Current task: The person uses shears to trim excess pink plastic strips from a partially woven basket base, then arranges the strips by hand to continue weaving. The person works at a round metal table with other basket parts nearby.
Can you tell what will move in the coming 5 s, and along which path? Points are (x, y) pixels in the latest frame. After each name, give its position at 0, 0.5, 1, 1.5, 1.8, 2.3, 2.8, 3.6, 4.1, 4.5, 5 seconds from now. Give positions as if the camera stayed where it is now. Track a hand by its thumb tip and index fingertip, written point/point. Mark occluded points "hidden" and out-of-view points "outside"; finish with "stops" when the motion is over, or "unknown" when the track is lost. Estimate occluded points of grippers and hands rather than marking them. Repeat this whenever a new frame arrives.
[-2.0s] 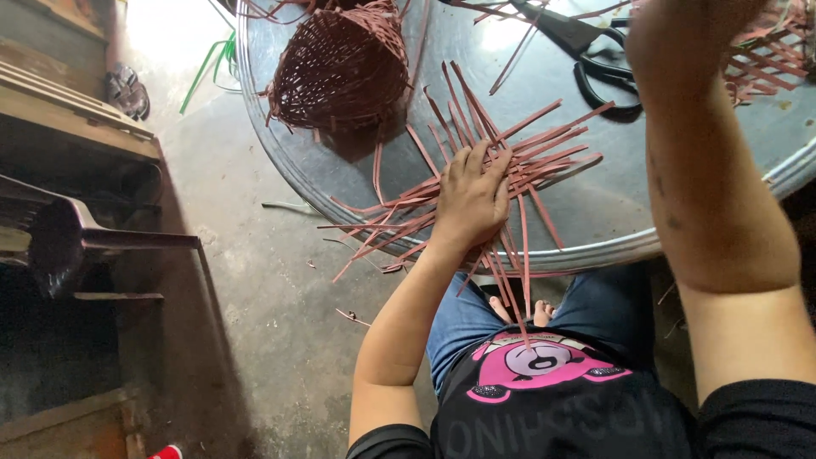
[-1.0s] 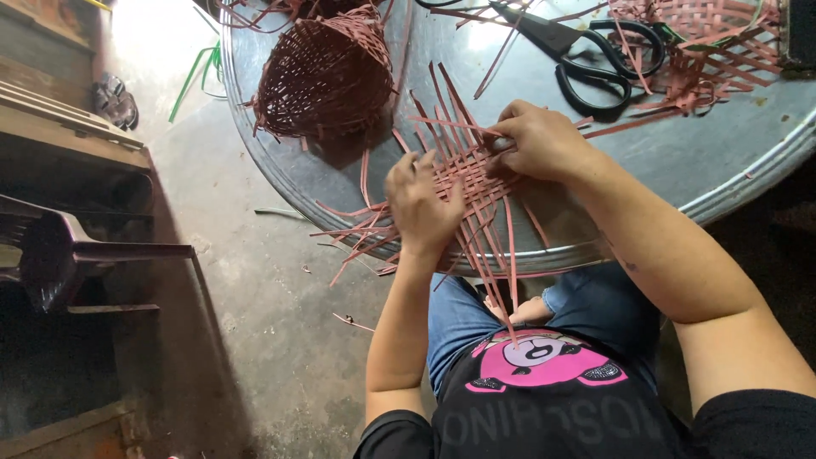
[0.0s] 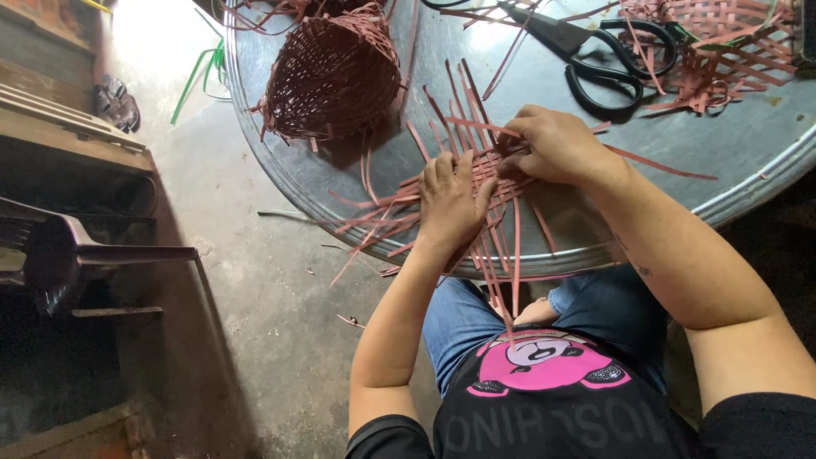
flat pink woven basket base: (474, 180) (487, 168) (491, 166) (490, 168) (491, 167) (494, 166) (495, 167) (499, 164) stops
long pink plastic strip: (580, 143) (600, 135) (591, 131) (589, 133) (612, 130) (613, 129) (609, 129) (650, 114) (638, 98) (682, 104) (678, 116)
left hand: (497, 183)/(468, 155) (506, 170)/(485, 138) (507, 169)/(484, 140) (508, 162)/(497, 139) (511, 159)/(498, 134) (513, 160)/(496, 141) (512, 160)/(495, 149) (511, 157)/(517, 118) stops
right hand: (510, 164)/(501, 143) (522, 147)/(521, 131) (519, 143)/(520, 128) (520, 140)/(519, 129) (523, 147)/(521, 134) (525, 145)/(524, 132) (525, 142)/(524, 135) (573, 64)/(586, 49) (584, 82)/(589, 87) (608, 96)/(607, 96) (600, 102)/(598, 100)

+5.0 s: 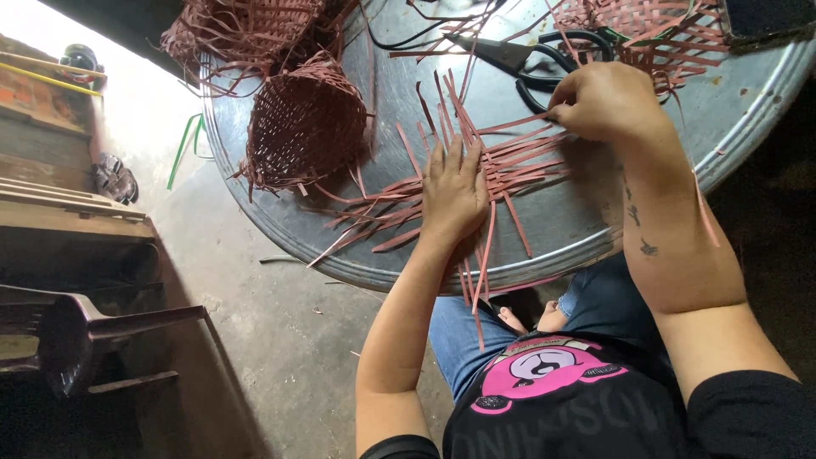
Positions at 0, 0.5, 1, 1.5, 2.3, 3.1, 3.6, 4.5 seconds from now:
long pink plastic strip: (625, 112) (602, 125) (593, 124) (594, 122) (596, 110) (608, 91) (629, 87) (639, 102)
left hand: (483, 176)/(478, 140) (483, 175)/(478, 141) (483, 174)/(477, 141) (483, 174)/(478, 141) (483, 174)/(476, 140) (483, 174)/(476, 140) (486, 171)/(477, 141) (501, 176)/(481, 143)
right hand: (551, 111)/(550, 109) (508, 129)/(512, 127) (495, 131)/(505, 125) (512, 126)/(510, 132) (525, 113)/(508, 122) (524, 108)/(504, 120) (500, 121)/(505, 122) (515, 127)/(510, 131)

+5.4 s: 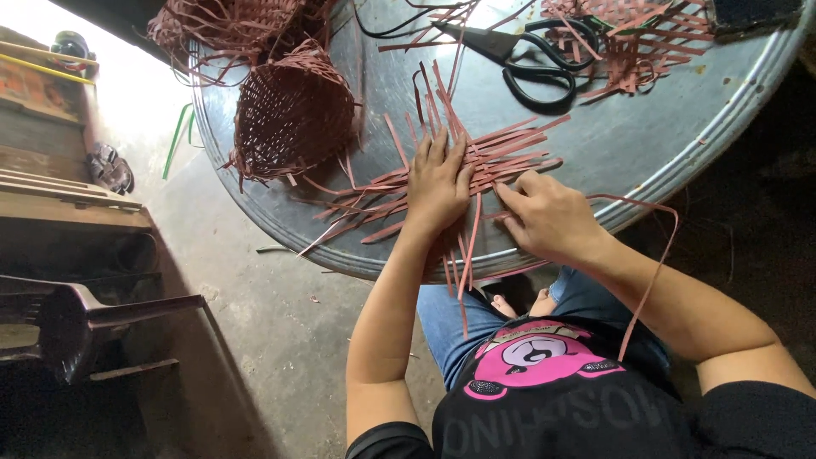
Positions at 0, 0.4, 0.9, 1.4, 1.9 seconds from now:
long pink plastic strip: (631, 200) (625, 194) (653, 141) (623, 81) (609, 90)
right hand: (505, 219)/(497, 189) (498, 220)/(489, 194) (501, 166)/(507, 163) (505, 107)/(499, 112) (488, 94)/(500, 102)

